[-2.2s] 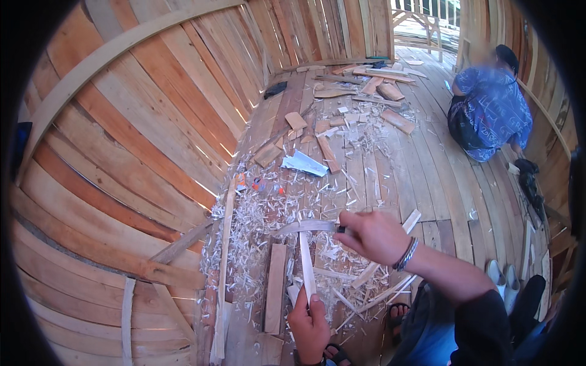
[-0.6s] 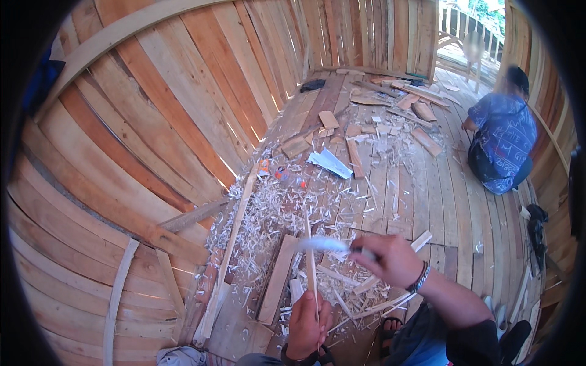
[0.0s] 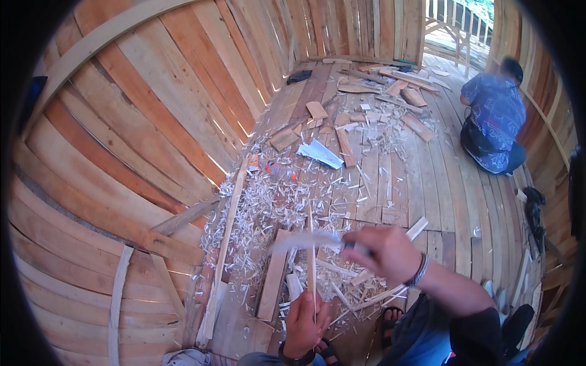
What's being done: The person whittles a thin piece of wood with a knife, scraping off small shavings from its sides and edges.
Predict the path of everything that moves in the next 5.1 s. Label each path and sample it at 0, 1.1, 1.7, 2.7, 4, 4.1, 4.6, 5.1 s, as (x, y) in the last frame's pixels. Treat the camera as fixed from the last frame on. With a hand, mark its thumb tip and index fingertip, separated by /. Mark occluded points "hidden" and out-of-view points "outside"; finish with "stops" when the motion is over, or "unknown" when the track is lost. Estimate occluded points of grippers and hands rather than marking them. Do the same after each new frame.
curved knife with dark handle: (319, 240) (319, 243) (327, 218) (327, 228) (321, 234) (328, 218) (322, 238) (356, 194)
right hand: (349, 242)/(353, 230) (350, 249)/(355, 237) (354, 248)/(358, 237) (358, 246)/(363, 233) (353, 246)/(358, 240) (354, 242)/(359, 236) (350, 249)/(357, 242) (369, 219)/(372, 213)

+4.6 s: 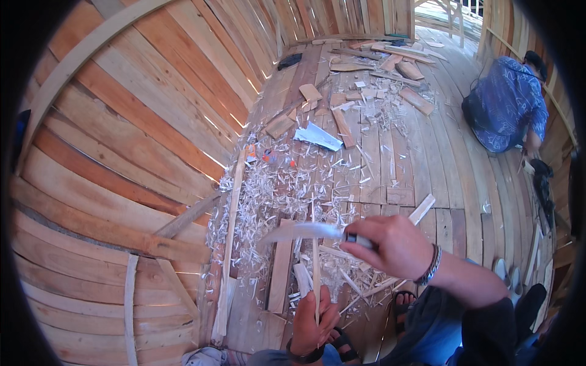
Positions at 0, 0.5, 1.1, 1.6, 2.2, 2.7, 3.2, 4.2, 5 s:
curved knife with dark handle: (316, 231) (350, 179) (322, 218) (328, 215) (329, 216) (331, 219) (330, 217) (316, 226) (372, 152)
thin pointed piece of pale wood: (316, 262) (301, 252) (312, 253) (320, 256) (320, 255) (315, 258) (317, 257) (330, 254) (350, 255)
left hand: (306, 290)/(322, 310) (311, 293)/(324, 300) (317, 294)/(326, 300) (320, 295)/(330, 299) (322, 297)/(332, 298) (317, 297)/(326, 301) (319, 298)/(328, 300) (323, 299)/(335, 297) (344, 298)/(340, 289)
right hand: (347, 241)/(356, 232) (366, 207)/(370, 199) (350, 247)/(352, 230) (354, 237)/(357, 221) (359, 225)/(362, 212) (357, 241)/(360, 227) (356, 241)/(359, 225) (357, 222)/(361, 211) (364, 208)/(361, 207)

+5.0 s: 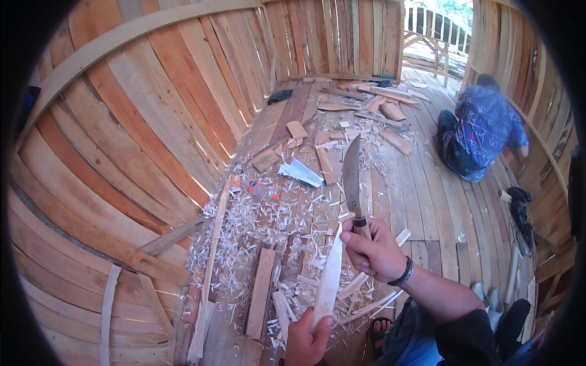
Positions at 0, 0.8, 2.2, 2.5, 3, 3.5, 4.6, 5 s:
curved knife with dark handle: (352, 188) (409, 159) (350, 193) (345, 201) (337, 207) (302, 250) (327, 200) (322, 201)
thin pointed piece of pale wood: (330, 279) (355, 251) (308, 231) (331, 235) (331, 243) (264, 252) (226, 241) (226, 243)
left hand: (325, 317)/(320, 311) (322, 311)/(326, 309) (319, 302)/(324, 292) (327, 304)/(331, 294) (293, 298)/(293, 289) (263, 262)/(263, 257) (228, 246)/(228, 242) (229, 246)/(228, 243)
right hand: (343, 235)/(341, 234) (386, 188)/(384, 194) (344, 234)/(343, 230) (334, 243)/(336, 242) (335, 245)/(340, 244) (289, 265)/(289, 258) (328, 235)/(326, 232) (327, 236)/(324, 235)

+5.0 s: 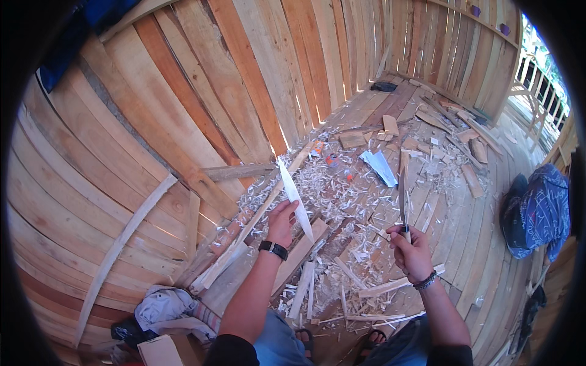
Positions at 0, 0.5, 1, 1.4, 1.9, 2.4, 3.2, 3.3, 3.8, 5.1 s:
curved knife with dark handle: (403, 203) (390, 214) (378, 227) (386, 233) (401, 215) (385, 232) (391, 224) (383, 235) (388, 227) (387, 226)
thin pointed piece of pale wood: (295, 199) (323, 211) (356, 243) (359, 251) (362, 254) (357, 254) stops
left hand: (296, 203)/(296, 199) (325, 216)/(327, 211) (358, 258)/(355, 247) (363, 265)/(357, 251) (362, 270)/(355, 259) (358, 269)/(352, 262) (359, 266)/(353, 259) stops
right hand: (392, 235)/(390, 233) (397, 235)/(398, 235) (392, 250)/(397, 243) (400, 252)/(406, 246) (405, 245)/(412, 242) (395, 255)/(401, 251) (401, 249)/(407, 244) (399, 250)/(406, 246) (401, 249)/(407, 244) (402, 246)/(406, 243)

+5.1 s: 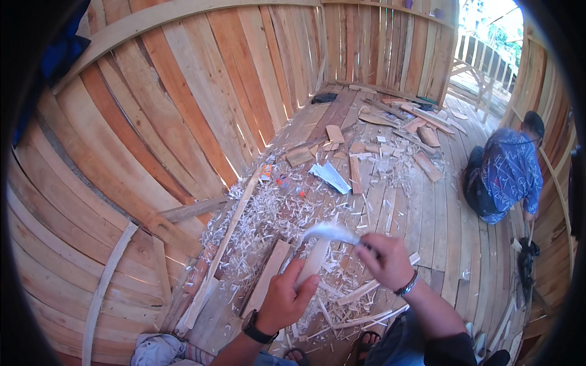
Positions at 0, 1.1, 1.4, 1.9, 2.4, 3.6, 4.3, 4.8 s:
curved knife with dark handle: (338, 233) (381, 210) (334, 245) (331, 245) (337, 234) (321, 245) (326, 237) (349, 216)
left hand: (318, 277)/(311, 268) (316, 280)/(312, 276) (313, 279)/(319, 276) (309, 276)/(325, 270) (304, 270)/(326, 273) (301, 267)/(324, 280) (300, 266)/(324, 282) (300, 268)/(324, 287)
right hand: (358, 249)/(362, 245) (379, 226)/(375, 232) (350, 259)/(355, 251) (348, 261)/(352, 256) (349, 256)/(355, 252) (341, 261)/(348, 258) (345, 254)/(352, 250) (358, 233)/(365, 235)

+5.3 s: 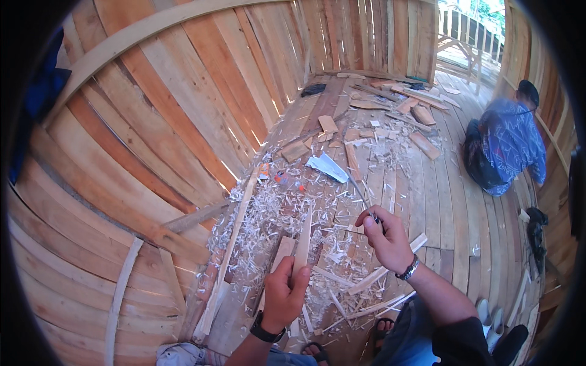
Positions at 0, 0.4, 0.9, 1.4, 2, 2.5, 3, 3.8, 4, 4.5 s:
curved knife with dark handle: (361, 194) (324, 239) (325, 233) (326, 235) (328, 224) (322, 237) (330, 221) (372, 187) (374, 186) (381, 184)
thin pointed piece of pale wood: (301, 254) (302, 260) (308, 261) (309, 260) (308, 259) (308, 261) (309, 257) (319, 264) (323, 266) (330, 269)
left hand: (307, 268)/(306, 270) (314, 268)/(303, 266) (318, 271)/(306, 274) (319, 270)/(306, 272) (317, 271)/(304, 272) (320, 270)/(306, 273) (318, 269)/(306, 271) (326, 277)/(311, 281) (330, 281)/(313, 280) (335, 285)/(319, 283)
right hand: (362, 219)/(361, 225) (344, 251)/(350, 243) (343, 249)/(356, 244) (345, 247)/(357, 243) (346, 244)/(357, 242) (342, 250)/(354, 247) (348, 234)/(359, 233) (355, 223)/(352, 224) (354, 227)/(350, 225) (359, 223)/(356, 225)

